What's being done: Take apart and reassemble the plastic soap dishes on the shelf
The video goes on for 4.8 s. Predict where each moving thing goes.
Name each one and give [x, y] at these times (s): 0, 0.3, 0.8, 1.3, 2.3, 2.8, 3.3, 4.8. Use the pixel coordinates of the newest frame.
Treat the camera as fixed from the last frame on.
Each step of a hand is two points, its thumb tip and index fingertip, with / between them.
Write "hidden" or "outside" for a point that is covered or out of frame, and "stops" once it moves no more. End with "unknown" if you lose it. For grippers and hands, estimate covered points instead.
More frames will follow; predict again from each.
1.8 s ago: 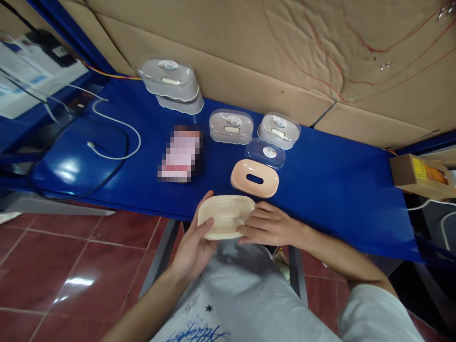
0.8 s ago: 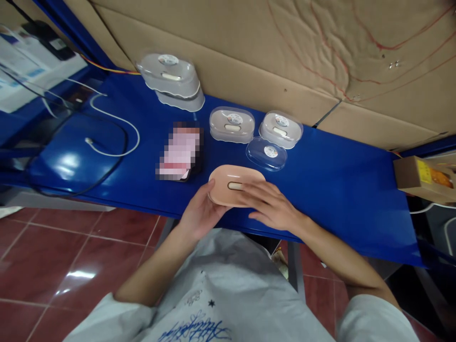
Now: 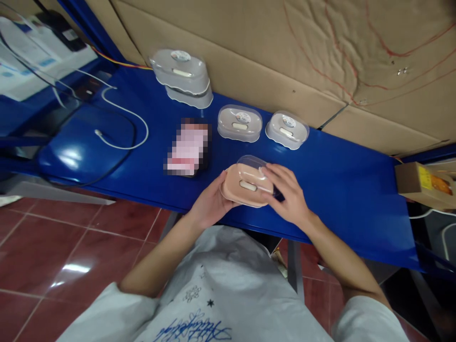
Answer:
peach slotted soap dish shell: [247, 186] [244, 185] [244, 187] [244, 186] [287, 155] stops
clear plastic lid with sticker: [255, 174] [246, 180] [247, 183] [246, 183] [289, 152] stops
grey slotted soap dish shell: [239, 125] [239, 125] [239, 125] [239, 125] [243, 124] [248, 196] [249, 208] [251, 171]
clear plastic lid with sticker: [240, 121] [240, 121] [240, 121] [240, 121] [244, 119] [251, 190] [257, 168] [249, 139]
cream soap dish tray: hidden hidden hidden hidden hidden hidden [249, 207] [233, 218]
left hand: [229, 171]/[241, 170] [226, 169]/[242, 168] [227, 175]/[239, 161] [226, 176]/[237, 161] [248, 153]/[253, 127] [245, 214]/[248, 182] [238, 231]/[241, 196] [221, 237]/[226, 207]
right hand: [264, 192]/[263, 167] [253, 206]/[251, 181] [255, 207]/[252, 190] [256, 205]/[254, 188] [271, 184]/[268, 171] [254, 215]/[247, 190] [265, 189]/[258, 167] [252, 202]/[247, 181]

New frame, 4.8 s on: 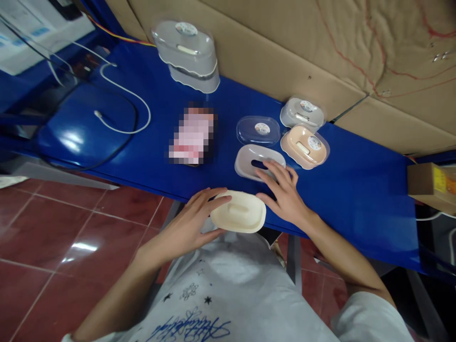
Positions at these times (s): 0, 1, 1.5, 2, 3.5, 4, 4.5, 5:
grey slotted soap dish shell: [258, 163] [243, 157] [246, 185] [241, 179] [242, 183] [241, 185] [249, 188] [255, 188]
clear plastic lid with sticker: [258, 130] [258, 130] [258, 130] [258, 130] [244, 177] [243, 182] [254, 199] [257, 201]
cream soap dish tray: [238, 211] [226, 208] [246, 187] [244, 179] [243, 183] [243, 183] hidden hidden
left hand: [225, 229]/[231, 199] [200, 194]/[215, 194] [220, 175]/[239, 175] [225, 177]/[232, 165] [220, 172]/[236, 171] [231, 188]/[235, 170] [242, 217]/[237, 184] [246, 214]/[242, 181]
right hand: [257, 195]/[253, 174] [255, 193]/[249, 174] [257, 206]/[250, 195] [259, 200]/[249, 184] [259, 201]/[249, 176] [252, 207]/[246, 188] [258, 209]/[265, 162] [265, 216]/[273, 173]

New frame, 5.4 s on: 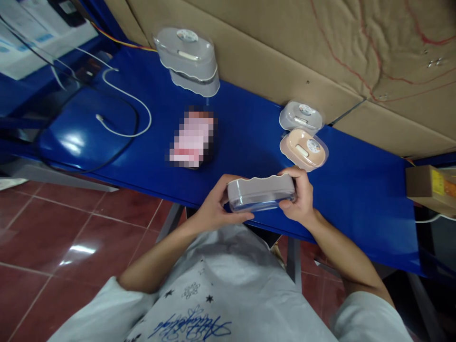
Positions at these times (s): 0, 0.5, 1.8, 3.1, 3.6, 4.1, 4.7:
peach slotted soap dish shell: [304, 151] [304, 151] [304, 151] [261, 192] [249, 185] [268, 159] [264, 159]
cream soap dish tray: hidden hidden hidden [260, 192] [250, 185] [252, 192] [264, 204]
clear plastic lid with sticker: [306, 147] [306, 147] [306, 147] [280, 154] [293, 145] stops
grey slotted soap dish shell: [261, 189] [251, 175] [253, 120] stops
clear plastic lid with sticker: [261, 202] [252, 171] [254, 116] stops
left hand: [250, 217]/[244, 181] [238, 180]/[226, 159] [241, 200]/[243, 187] [260, 215]/[246, 166] [255, 213]/[234, 162] [255, 215]/[235, 162] [260, 226]/[266, 195]
right hand: [278, 205]/[278, 176] [255, 203]/[262, 165] [255, 186]/[251, 160] [278, 169]/[280, 149] [260, 212]/[252, 189] [280, 175]/[271, 168] [268, 180]/[264, 167]

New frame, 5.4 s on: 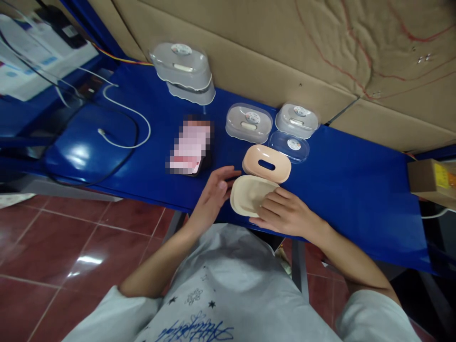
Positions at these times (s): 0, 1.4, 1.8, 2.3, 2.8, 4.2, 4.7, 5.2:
peach slotted soap dish shell: [266, 164] [243, 181] [253, 191] [248, 190] [248, 186] [246, 182] [238, 151] [238, 151]
cream soap dish tray: [253, 196] [243, 181] [253, 190] [252, 189] hidden hidden hidden hidden
clear plastic lid with sticker: [289, 146] [289, 146] [285, 154] [250, 182] [250, 182] [246, 179] [238, 147] [238, 147]
left hand: [224, 180]/[235, 172] [227, 168]/[244, 166] [238, 176]/[249, 174] [234, 169]/[257, 174] [230, 166]/[256, 171] [245, 206]/[239, 191] [242, 205]/[243, 193] [249, 201]/[255, 193]
right hand: [251, 219]/[260, 216] [258, 201]/[242, 189] [277, 165]/[283, 144] [251, 206]/[248, 175] [249, 207]/[245, 178] [251, 216]/[245, 202] [250, 203]/[246, 192] [295, 145]/[305, 124]

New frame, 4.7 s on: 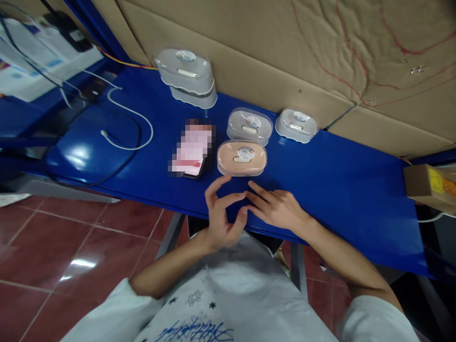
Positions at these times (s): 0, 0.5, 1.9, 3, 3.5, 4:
grey slotted soap dish shell: [296, 126] [295, 132] [265, 201] [279, 171] [283, 170] [283, 170]
clear plastic lid with sticker: [297, 122] [297, 127] [288, 159] [294, 146] stops
cream soap dish tray: hidden hidden [265, 200] [265, 209] [259, 204] [256, 199]
left hand: [242, 208]/[244, 196] [249, 203]/[255, 196] [259, 223]/[248, 171] [259, 234]/[259, 185] [256, 232]/[248, 174] [230, 174]/[259, 180]
right hand: [250, 206]/[246, 195] [294, 148]/[304, 129] [286, 173]/[292, 153] [278, 187]/[275, 169] [261, 232]/[252, 197] [259, 233]/[250, 197]

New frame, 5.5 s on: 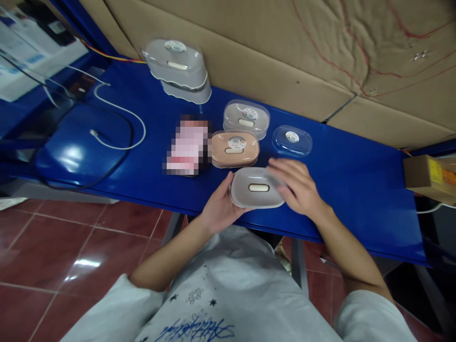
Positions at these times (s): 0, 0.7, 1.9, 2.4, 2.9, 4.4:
clear plastic lid with sticker: [292, 141] [289, 151] [256, 186] [255, 186] [254, 187] [262, 188]
left hand: [233, 173]/[248, 173] [240, 175]/[249, 175] [236, 174]/[252, 169] [234, 172]/[249, 167] [234, 172]/[250, 167] [242, 181]/[254, 170]
right hand: [273, 189]/[265, 167] [286, 162]/[293, 140] [260, 208]/[258, 175] [256, 212]/[254, 175] [255, 216]/[246, 184] [260, 213]/[258, 177]

